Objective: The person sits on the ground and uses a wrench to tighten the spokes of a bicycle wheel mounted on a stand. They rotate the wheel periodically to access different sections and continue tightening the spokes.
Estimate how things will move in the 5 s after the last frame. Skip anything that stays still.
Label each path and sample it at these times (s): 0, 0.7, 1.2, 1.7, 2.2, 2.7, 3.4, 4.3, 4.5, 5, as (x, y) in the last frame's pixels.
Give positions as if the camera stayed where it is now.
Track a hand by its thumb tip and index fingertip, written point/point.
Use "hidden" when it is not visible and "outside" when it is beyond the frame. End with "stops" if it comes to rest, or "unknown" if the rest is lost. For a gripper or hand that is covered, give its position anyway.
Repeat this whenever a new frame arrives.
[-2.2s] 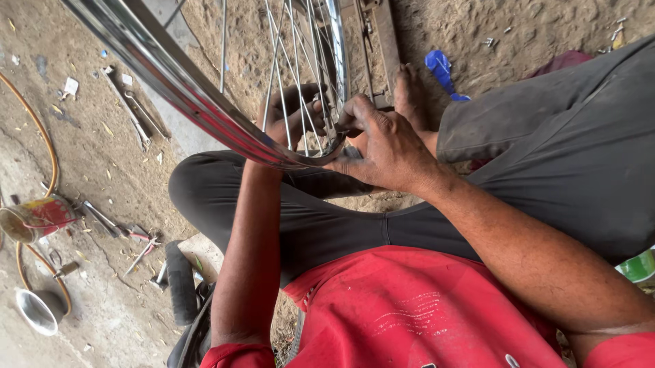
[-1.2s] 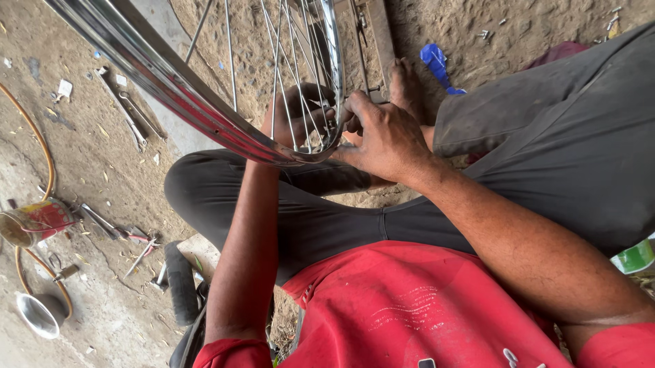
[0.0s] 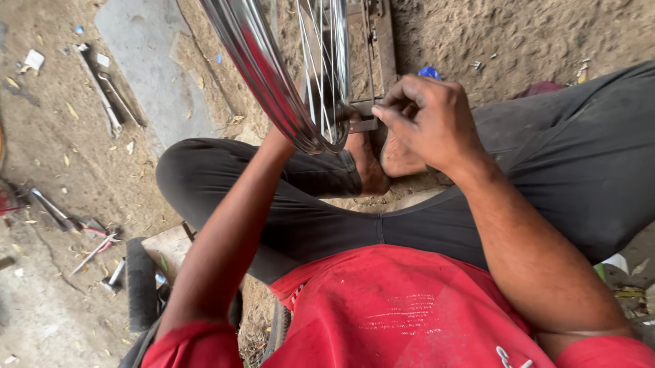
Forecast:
chrome spoked bicycle wheel: (287, 66) (307, 81) (311, 77) (299, 71) (269, 46) (292, 54) (315, 60) (320, 63) (315, 62) (313, 64)
left hand: (339, 99)/(330, 80) (304, 62)/(325, 67) (317, 71)/(326, 68) (295, 63)/(305, 65) (332, 92)/(330, 81) (335, 104)/(323, 78) (339, 91)/(334, 84) (325, 103)/(324, 98) (291, 97)/(287, 94) (290, 100)/(286, 97)
right hand: (376, 112)/(391, 108) (364, 126)/(373, 114) (354, 137)/(354, 114) (350, 148)/(352, 125) (358, 142)/(362, 128) (354, 138)/(358, 117) (353, 143)/(357, 124) (356, 141)/(357, 122) (351, 153)/(356, 130) (350, 154)/(353, 129)

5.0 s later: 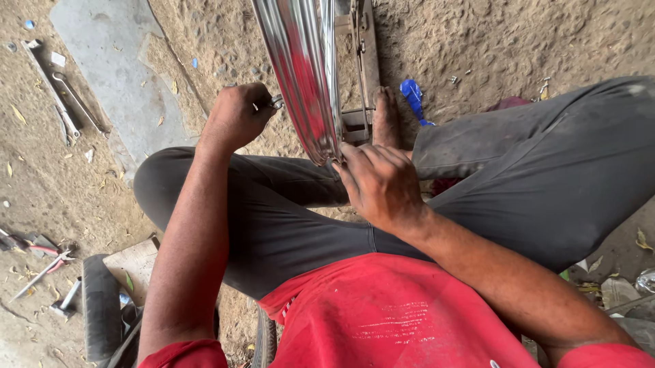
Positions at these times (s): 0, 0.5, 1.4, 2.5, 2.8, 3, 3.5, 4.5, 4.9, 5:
chrome spoked bicycle wheel: (304, 76) (303, 73) (300, 77) (289, 78) (291, 79) (288, 78) (285, 80) (267, 75) (258, 69) (261, 68)
small metal spoke wrench: (274, 102) (274, 106) (272, 109) hidden hidden hidden hidden hidden (324, 105) (325, 105)
left hand: (273, 107)/(268, 103) (272, 109)/(267, 106) (267, 108)/(271, 103) (273, 104)/(274, 100) (273, 104)/(274, 100) (271, 104)/(274, 98) (275, 106)/(275, 97) (317, 91)/(318, 80) (325, 113)/(323, 99) (333, 110)/(326, 99)

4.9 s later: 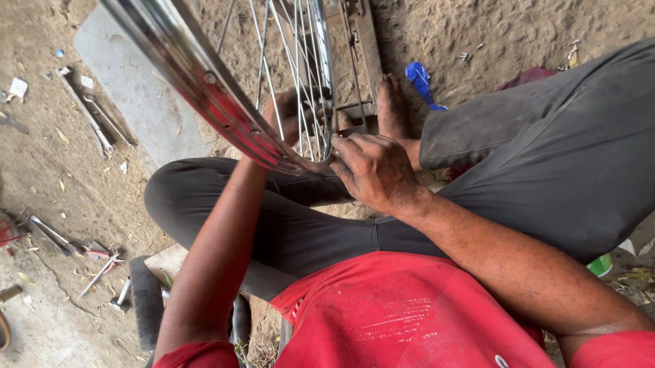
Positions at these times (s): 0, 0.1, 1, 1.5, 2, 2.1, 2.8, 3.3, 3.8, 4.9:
chrome spoked bicycle wheel: (246, 78) (249, 77) (256, 73) (260, 79) (264, 81) (266, 81) (252, 78) (252, 77) (253, 79) (255, 85)
small metal spoke wrench: (318, 104) (318, 105) (320, 104) (321, 104) (319, 114) (320, 119) (320, 114) (320, 110) hidden (318, 88)
left hand: (320, 112)/(318, 98) (326, 108)/(320, 98) (303, 97)/(306, 91) (322, 102)/(319, 91) (326, 116)/(319, 98) (327, 118)/(318, 97) (297, 91)/(294, 84) (315, 99)/(309, 82) (316, 88)/(309, 82) (312, 97)/(310, 89)
right hand: (333, 169)/(335, 140) (333, 168)/(335, 140) (335, 163)/(337, 135) (338, 161)/(338, 135) (343, 159)/(338, 134) (342, 159)/(336, 132) (333, 163)/(335, 138) (337, 159)/(342, 142) stops

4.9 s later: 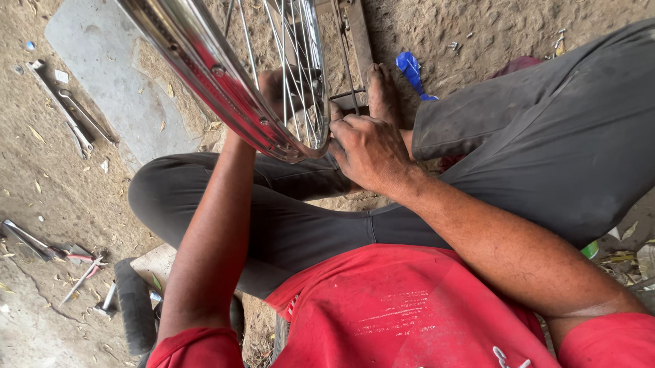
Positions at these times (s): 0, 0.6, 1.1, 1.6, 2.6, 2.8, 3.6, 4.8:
chrome spoked bicycle wheel: (246, 72) (244, 73) (241, 71) (244, 70) outside outside (219, 36) (222, 61)
small metal spoke wrench: (310, 76) (313, 85) hidden hidden hidden hidden hidden (320, 106)
left hand: (304, 85)/(302, 77) (288, 71)/(300, 66) (298, 79)/(292, 58) (310, 85)/(299, 66) (315, 104)/(313, 84) (311, 96)/(308, 83) (304, 92)/(306, 83) (269, 96)/(294, 82)
right hand: (331, 147)/(336, 132) (330, 150)/(334, 130) (331, 150)/(333, 122) (333, 152)/(334, 123) (317, 159)/(332, 152) (318, 152)/(332, 146) (334, 147)/(342, 129) (340, 139)/(336, 105)

